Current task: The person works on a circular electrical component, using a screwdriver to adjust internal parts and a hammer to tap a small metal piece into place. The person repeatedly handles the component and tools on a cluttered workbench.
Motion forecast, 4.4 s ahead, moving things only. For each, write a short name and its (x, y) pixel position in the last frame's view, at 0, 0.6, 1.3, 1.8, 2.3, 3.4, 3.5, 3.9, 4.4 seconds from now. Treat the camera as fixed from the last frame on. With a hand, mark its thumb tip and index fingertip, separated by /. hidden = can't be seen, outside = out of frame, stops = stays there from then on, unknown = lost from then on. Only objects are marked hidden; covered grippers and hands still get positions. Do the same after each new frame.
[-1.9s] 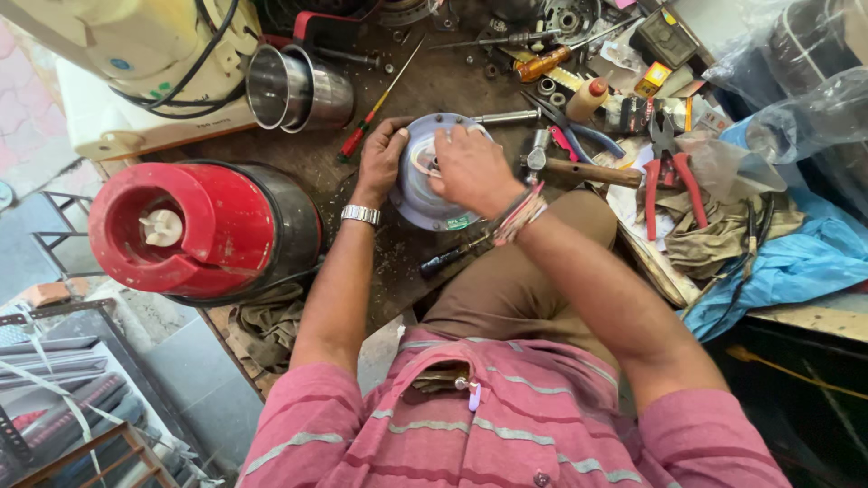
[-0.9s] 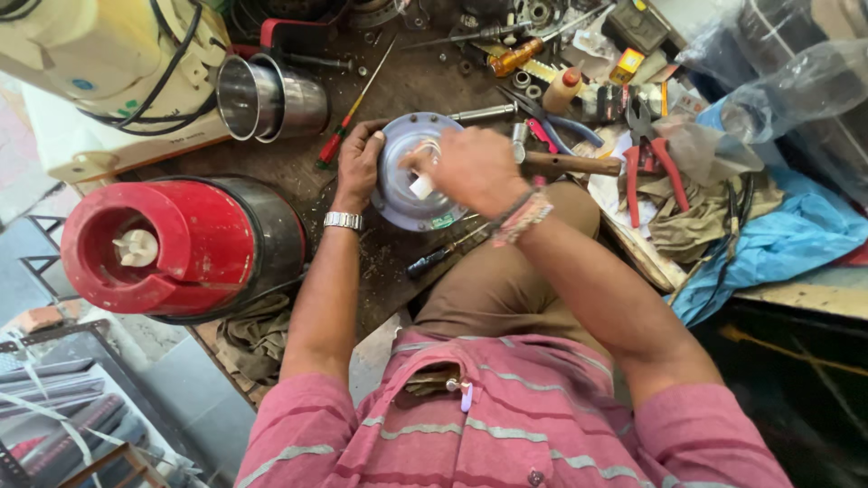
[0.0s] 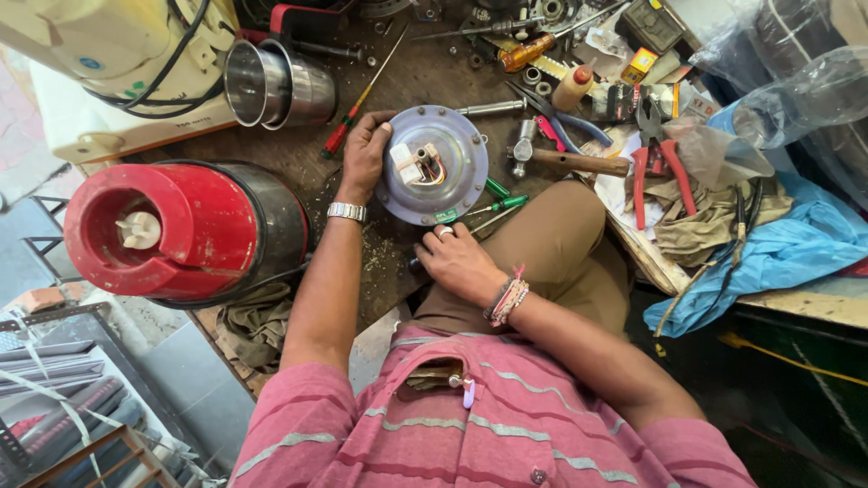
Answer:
black-handled screwdriver: (448, 247) (589, 128) (589, 128) (578, 113) (553, 115) (555, 127) (559, 131) (530, 123) (517, 87)
right hand: (432, 263)/(424, 253) (577, 141)/(641, 96) (575, 139)/(637, 100) (562, 124)/(613, 76) (538, 120)/(584, 76) (541, 130)/(574, 90) (550, 138)/(584, 101) (508, 140)/(529, 76) (525, 95)/(511, 101)

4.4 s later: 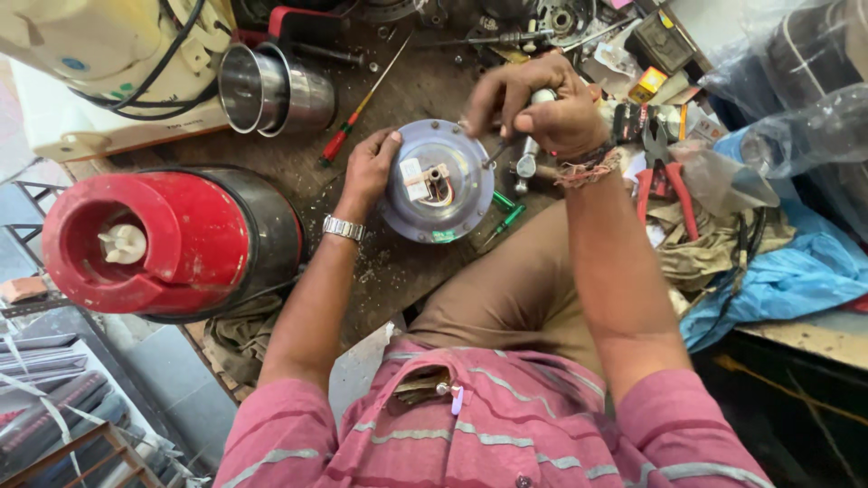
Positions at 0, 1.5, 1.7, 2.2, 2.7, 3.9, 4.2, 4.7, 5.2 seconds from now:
round lavender fan motor housing: (434, 182) (422, 156) (421, 179) (409, 223) (419, 223) (444, 217) (440, 216) (442, 212) (430, 220)
black-handled screwdriver: (523, 122) (483, 60) (501, 111) (442, 299) (440, 292) stops
left hand: (394, 135)/(396, 132) (393, 142)/(398, 136) (389, 143)/(392, 135) (371, 166)/(376, 157) (424, 155)/(388, 151) (427, 184)/(432, 154) (439, 174)/(415, 159) (434, 180)/(424, 152) (351, 141)/(338, 117)
right hand: (532, 130)/(516, 134) (563, 67)/(560, 83) (574, 64)/(575, 77) (386, 327)/(382, 318) (453, 218)/(495, 189) (456, 212)/(482, 172) (452, 216)/(476, 176) (451, 216)/(471, 184) (494, 207)/(507, 182)

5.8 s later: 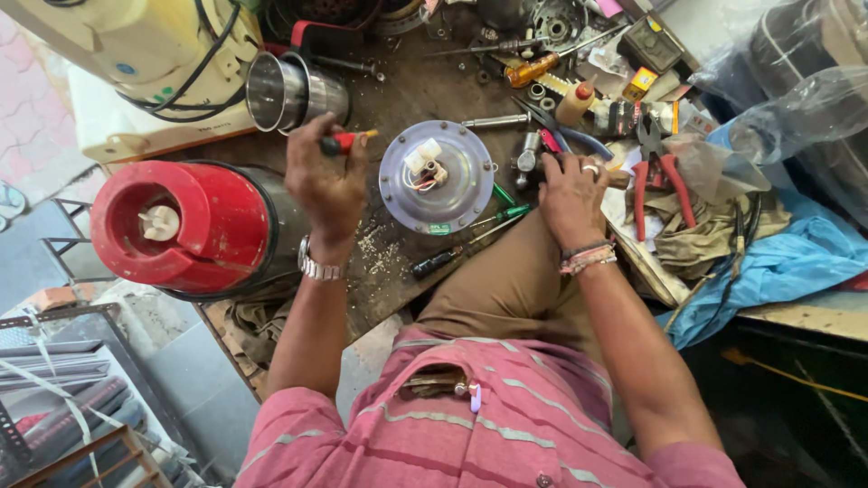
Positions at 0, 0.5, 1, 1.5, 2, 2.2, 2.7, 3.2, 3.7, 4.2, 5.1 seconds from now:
red-handled screwdriver: (358, 138) (544, 281) (466, 253) (416, 209) (442, 219) (447, 219) (452, 223) (451, 229) (455, 240) (455, 236) (437, 238)
wooden-handled ball-peen hammer: (540, 163) (543, 169) (582, 223) (566, 227) stops
left hand: (362, 138)/(334, 119) (598, 333)/(598, 311) (505, 229)/(478, 241) (424, 166)/(419, 186) (432, 169)/(426, 169) (432, 170)/(428, 171) (436, 173)/(432, 175) (437, 175)/(433, 175) (444, 179)/(440, 179) (454, 193)/(451, 181) (446, 199)/(439, 189)
right hand: (543, 187)/(546, 157) (549, 179)/(553, 166) (566, 229)/(571, 228) (546, 235)/(560, 241) (544, 234)/(555, 235) stops

